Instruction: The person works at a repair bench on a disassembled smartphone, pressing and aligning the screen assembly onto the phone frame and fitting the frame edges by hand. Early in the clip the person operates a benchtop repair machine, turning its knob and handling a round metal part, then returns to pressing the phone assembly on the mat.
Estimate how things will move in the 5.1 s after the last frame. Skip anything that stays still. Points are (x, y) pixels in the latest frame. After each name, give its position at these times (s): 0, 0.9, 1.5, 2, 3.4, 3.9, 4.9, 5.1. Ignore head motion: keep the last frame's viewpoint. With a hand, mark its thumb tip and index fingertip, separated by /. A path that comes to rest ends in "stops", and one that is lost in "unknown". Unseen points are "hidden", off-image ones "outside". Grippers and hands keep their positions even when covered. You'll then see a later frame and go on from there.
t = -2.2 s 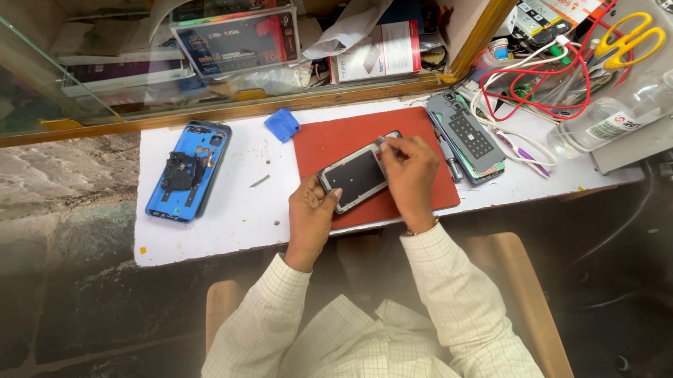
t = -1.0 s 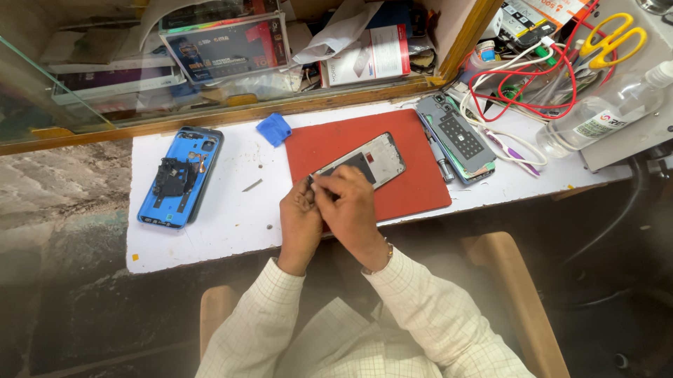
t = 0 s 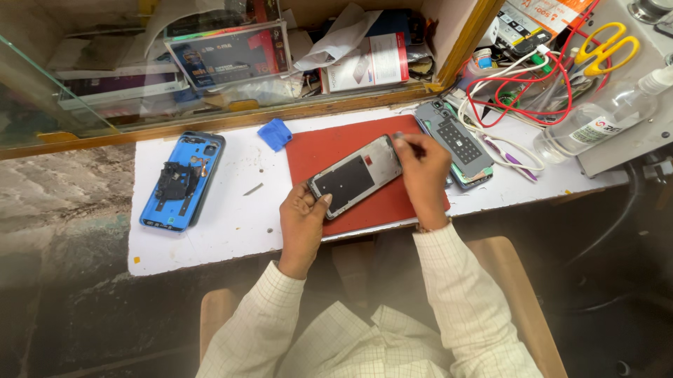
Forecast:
silver phone frame with black panel: (355, 176) (371, 163) (347, 156) (350, 164) (368, 168) (354, 182) (356, 176) (352, 180)
small metal scraper blade: (396, 136) (365, 118) (345, 121) (344, 120) hidden (390, 144) (311, 188) (382, 138)
left hand: (328, 196)/(324, 177) (315, 118)/(362, 105) (293, 127)/(344, 112) (298, 130)/(342, 115) (327, 166)/(331, 143) (332, 196)/(331, 174) (326, 193)/(330, 181) (333, 198)/(331, 179)
right hand: (401, 142)/(404, 140) (370, 127)/(369, 123) (352, 127)/(351, 121) (345, 130)/(346, 128) (412, 149)/(412, 145) (393, 147)/(397, 146) (322, 194)/(323, 191) (382, 141)/(383, 138)

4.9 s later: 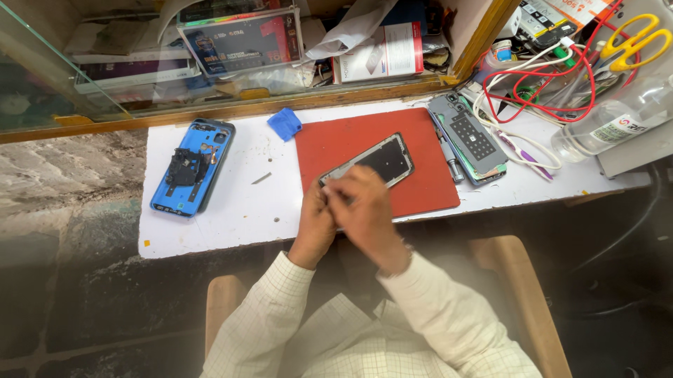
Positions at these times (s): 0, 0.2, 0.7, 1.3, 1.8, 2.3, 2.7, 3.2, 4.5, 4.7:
silver phone frame with black panel: (370, 171) (366, 175) (364, 175) (454, 283) (392, 254) (397, 177) (376, 160) (364, 162) (357, 157) (356, 155)
small metal scraper blade: (325, 182) (399, 134) (395, 134) (471, 157) hidden hidden hidden (369, 114) stops
left hand: (340, 187)/(344, 175) (346, 192)/(345, 173) (343, 191)/(341, 169) (413, 303)/(414, 255) (351, 285)/(343, 242) (356, 188)/(365, 168) (338, 116)/(368, 109) (323, 123)/(360, 103) (325, 131)/(360, 109) (324, 132)/(360, 109)
right hand: (336, 188)/(337, 185) (398, 136)/(399, 133) (396, 136)/(402, 136) (473, 161)/(480, 160) (490, 177)/(492, 173) (431, 137)/(427, 139) (379, 122)/(380, 117) (370, 118)/(374, 114) stops

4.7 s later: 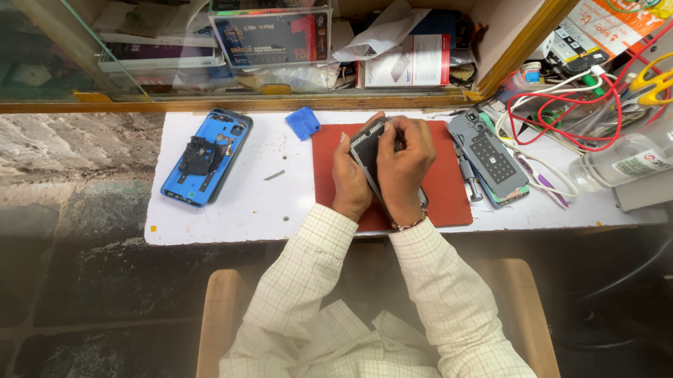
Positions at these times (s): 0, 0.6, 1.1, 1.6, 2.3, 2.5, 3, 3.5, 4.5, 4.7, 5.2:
silver phone frame with black panel: (372, 161) (382, 162) (382, 161) (382, 161) (383, 161) (383, 162) (384, 162) (384, 162) (389, 189) (390, 178) (381, 186)
small metal scraper blade: (387, 121) (365, 139) (363, 141) (354, 151) (357, 145) (358, 146) (357, 152) (362, 142) hidden hidden (430, 172)
left hand: (342, 135)/(380, 115) (338, 133)/(381, 115) (344, 133)/(385, 115) (343, 135)/(384, 115) (344, 134)/(386, 115) (343, 134)/(386, 115) (345, 135)/(387, 116) (345, 134)/(387, 116) (364, 112)/(409, 125) (351, 131)/(377, 149) (342, 192)/(339, 174)
right hand: (389, 124)/(392, 125) (368, 147)/(371, 143) (365, 147)/(369, 140) (357, 154)/(361, 147) (361, 150)/(366, 143) (361, 151)/(366, 143) (362, 153)/(362, 146) (365, 147)/(369, 140) (406, 144)/(408, 138) (441, 150)/(442, 145) (431, 178)/(435, 173)

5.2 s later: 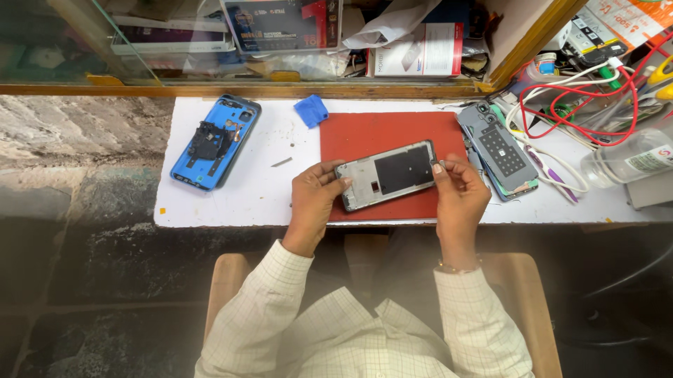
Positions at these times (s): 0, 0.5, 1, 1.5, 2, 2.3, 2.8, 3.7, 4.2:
silver phone frame with black panel: (387, 175) (395, 173) (396, 173) (397, 174) (388, 176) (383, 178) (357, 165) (376, 183) (379, 179)
small metal scraper blade: (436, 163) (349, 167) (352, 165) (355, 163) (376, 157) (416, 165) (548, 178) hidden hidden
grey phone back cover with black dotted patch: (497, 146) (497, 146) (497, 146) (497, 146) (497, 146) (497, 146) (497, 146) (489, 152) (515, 147)
phone body with green panel: (519, 189) (519, 189) (519, 189) (519, 189) (519, 189) (519, 189) (519, 189) (507, 174) (501, 167)
left hand: (348, 180)/(345, 162) (348, 178)/(347, 160) (353, 176)/(355, 163) (352, 179)/(354, 164) (352, 180)/(351, 162) (348, 180)/(347, 162) (311, 172)/(310, 155) (341, 179)/(330, 164) (468, 216)/(461, 190)
right hand: (437, 168)/(441, 163) (355, 172)/(357, 167) (354, 169)/(358, 164) (359, 168)/(362, 162) (376, 161)/(380, 157) (417, 172)/(421, 167) (550, 185)/(559, 180) (472, 189)/(497, 158) (529, 176)/(518, 162)

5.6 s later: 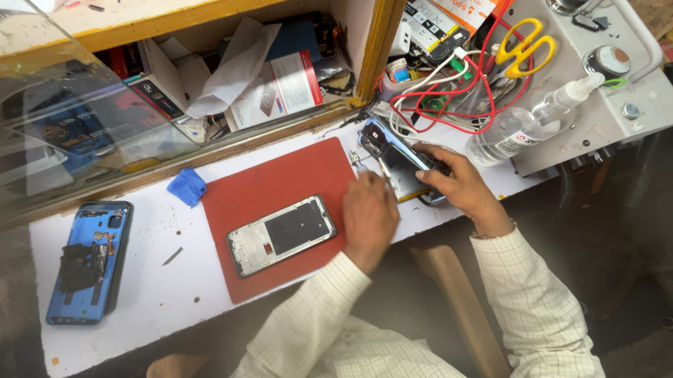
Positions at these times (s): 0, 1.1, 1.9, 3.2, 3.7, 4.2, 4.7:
silver phone frame with black panel: (281, 235) (281, 235) (284, 227) (299, 221) stops
phone body with green panel: (408, 154) (386, 172) (414, 192) stops
thin narrow metal blade: hidden (324, 148) (345, 220) (248, 223) (248, 221) (247, 222) (255, 217)
left hand: (389, 192)/(386, 182) (332, 146)/(331, 148) (266, 240)/(225, 213) (260, 229)/(262, 207) stops
right hand: (421, 176)/(414, 151) (380, 190)/(396, 155) (352, 221)/(352, 215) (252, 226)/(255, 222) (251, 225)/(255, 221) (250, 225)/(255, 221) (259, 221)/(262, 218)

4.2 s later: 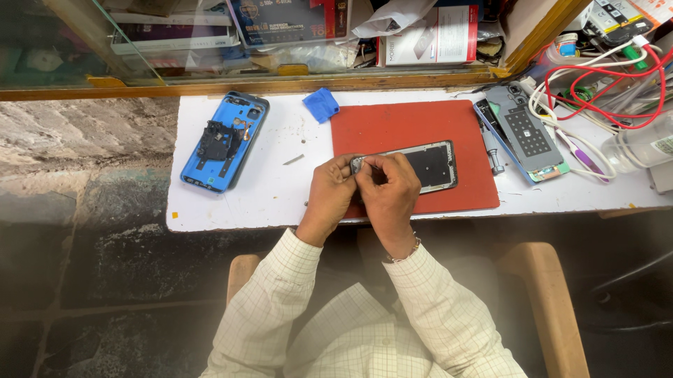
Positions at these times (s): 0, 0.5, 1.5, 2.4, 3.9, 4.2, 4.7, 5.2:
silver phone frame with black panel: (413, 170) (414, 171) (398, 174) (399, 190) (409, 143) stops
thin narrow metal blade: (362, 159) (368, 158) hidden (423, 134) (385, 124) (385, 125) (381, 132) (380, 134)
left hand: (362, 174)/(369, 157) (361, 177)/(369, 158) (361, 170)/(362, 158) (395, 139)/(420, 146) (378, 112)/(419, 99) stops
right hand: (363, 163)/(369, 160) (370, 163)/(374, 160) (446, 162)/(449, 160) (426, 137)/(428, 133) (391, 130)/(392, 122) (389, 134)/(390, 126) stops

